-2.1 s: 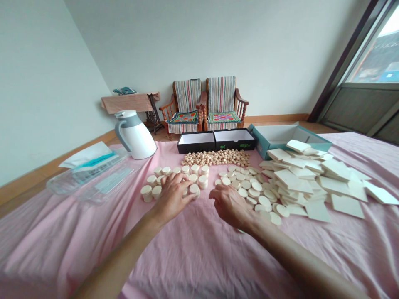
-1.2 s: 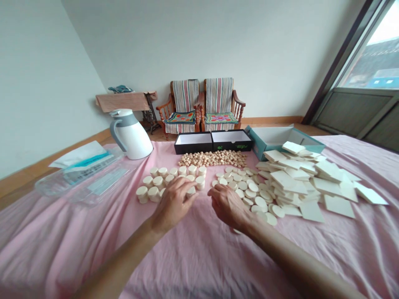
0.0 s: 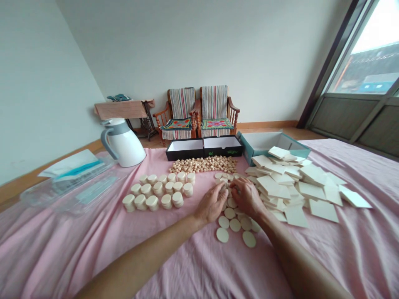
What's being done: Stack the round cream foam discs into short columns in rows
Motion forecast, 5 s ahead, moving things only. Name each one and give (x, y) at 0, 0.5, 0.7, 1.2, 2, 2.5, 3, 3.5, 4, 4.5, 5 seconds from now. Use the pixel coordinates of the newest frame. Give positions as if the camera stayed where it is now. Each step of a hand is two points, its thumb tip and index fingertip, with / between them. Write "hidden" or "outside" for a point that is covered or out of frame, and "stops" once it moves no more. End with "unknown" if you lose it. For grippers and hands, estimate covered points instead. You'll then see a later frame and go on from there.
round cream foam disc: hidden hidden hidden hidden hidden hidden (216, 186) (217, 186) (205, 183) (197, 182) (197, 182)
bunch of loose cream foam discs: (233, 209) (231, 206) (231, 206) (231, 206) (232, 212) (229, 219) (229, 218) (223, 223) stops
left hand: (227, 190)/(227, 182) (226, 172)/(225, 172) (230, 175)/(226, 175) (226, 183)/(227, 184) (220, 186)/(224, 187) (210, 198)/(213, 199) (221, 198)/(224, 194) (192, 210)/(198, 203) (189, 211)/(195, 210) stops
right hand: (235, 189)/(230, 189) (238, 185)/(232, 186) (238, 185)/(233, 185) (240, 182)/(233, 177) (225, 184)/(226, 186) (218, 192)/(215, 188) (224, 190)/(227, 192) (226, 190)/(218, 184) (209, 185)/(208, 185) (210, 183)/(207, 182) (212, 202)/(208, 199)

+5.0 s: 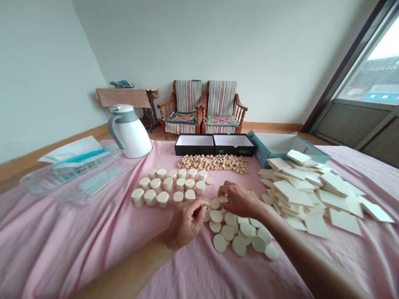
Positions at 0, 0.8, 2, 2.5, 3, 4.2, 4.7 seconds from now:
round cream foam disc: (223, 199) (216, 180) (209, 180) (209, 180) hidden hidden hidden
round cream foam disc: hidden (225, 197) (224, 197) (223, 188) (210, 178) (210, 180) hidden
round cream foam disc: hidden hidden hidden hidden hidden (222, 191) (210, 178)
right hand: (226, 203)/(221, 199) (220, 183)/(218, 180) (231, 200)/(223, 195) (224, 190)/(220, 187) (217, 180)/(213, 176) (222, 193)/(220, 190) (216, 181)/(213, 178)

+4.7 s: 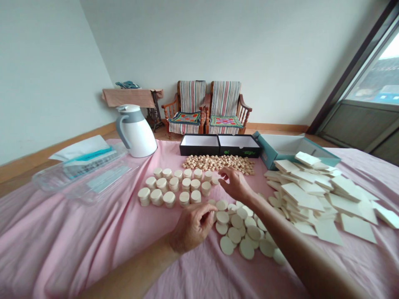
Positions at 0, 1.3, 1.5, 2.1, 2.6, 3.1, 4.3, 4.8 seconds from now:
round cream foam disc: hidden hidden hidden hidden hidden hidden (225, 198) (217, 178)
right hand: (222, 182)/(219, 178) (221, 182)/(220, 181) (218, 179)/(217, 177) (223, 189)/(215, 190) (223, 183)/(215, 182) (221, 182)/(212, 181) (228, 202)/(226, 195) (221, 181)/(217, 177)

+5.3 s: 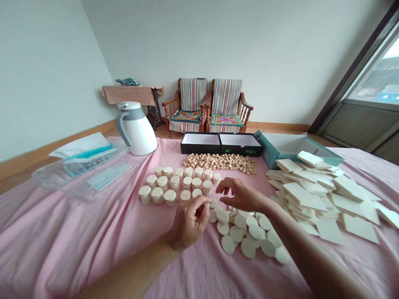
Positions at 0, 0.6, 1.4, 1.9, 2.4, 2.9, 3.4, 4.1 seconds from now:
round cream foam disc: hidden (222, 199) (223, 202) (223, 204) (217, 174) stops
right hand: (225, 197)/(218, 193) (226, 204)/(220, 196) (226, 214)/(219, 207) (226, 209)/(220, 201) (219, 177)/(217, 172) (229, 186)/(221, 187) (217, 199)/(216, 196) (225, 192)/(225, 188)

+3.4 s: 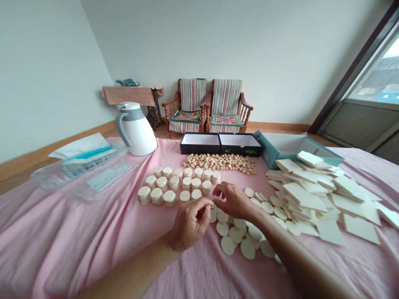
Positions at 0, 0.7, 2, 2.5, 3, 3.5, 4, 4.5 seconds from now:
round cream foam disc: hidden (226, 190) (226, 181) hidden hidden hidden hidden hidden
round cream foam disc: hidden hidden (243, 184) (227, 181) (226, 181) (226, 181) (226, 181) hidden
round cream foam disc: hidden hidden hidden hidden hidden (241, 194) (238, 192) (226, 180)
right hand: (217, 199)/(216, 196) (225, 193)/(224, 189) (245, 187)/(240, 183) (232, 185)/(225, 176) (236, 184)/(229, 178) (248, 197)/(236, 193) (240, 194)/(236, 189) (231, 181)/(230, 177)

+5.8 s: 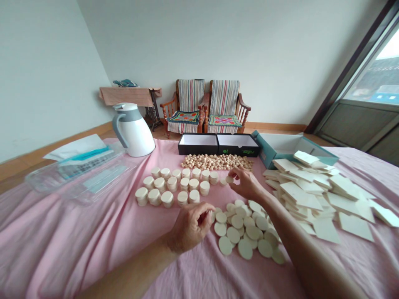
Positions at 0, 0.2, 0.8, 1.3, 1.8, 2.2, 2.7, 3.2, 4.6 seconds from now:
round cream foam disc: hidden hidden (239, 203) (237, 192) (236, 186) (225, 178) (224, 179) (224, 179) hidden
round cream foam disc: hidden hidden hidden hidden hidden hidden hidden (241, 192) (225, 178)
right hand: (234, 184)/(230, 180) (227, 182)/(225, 178) (246, 205)/(239, 203) (248, 191)/(236, 188) (238, 189)/(234, 186) (223, 181)/(227, 178) (253, 191)/(249, 189) (248, 194)/(243, 191) (249, 194)/(250, 193)

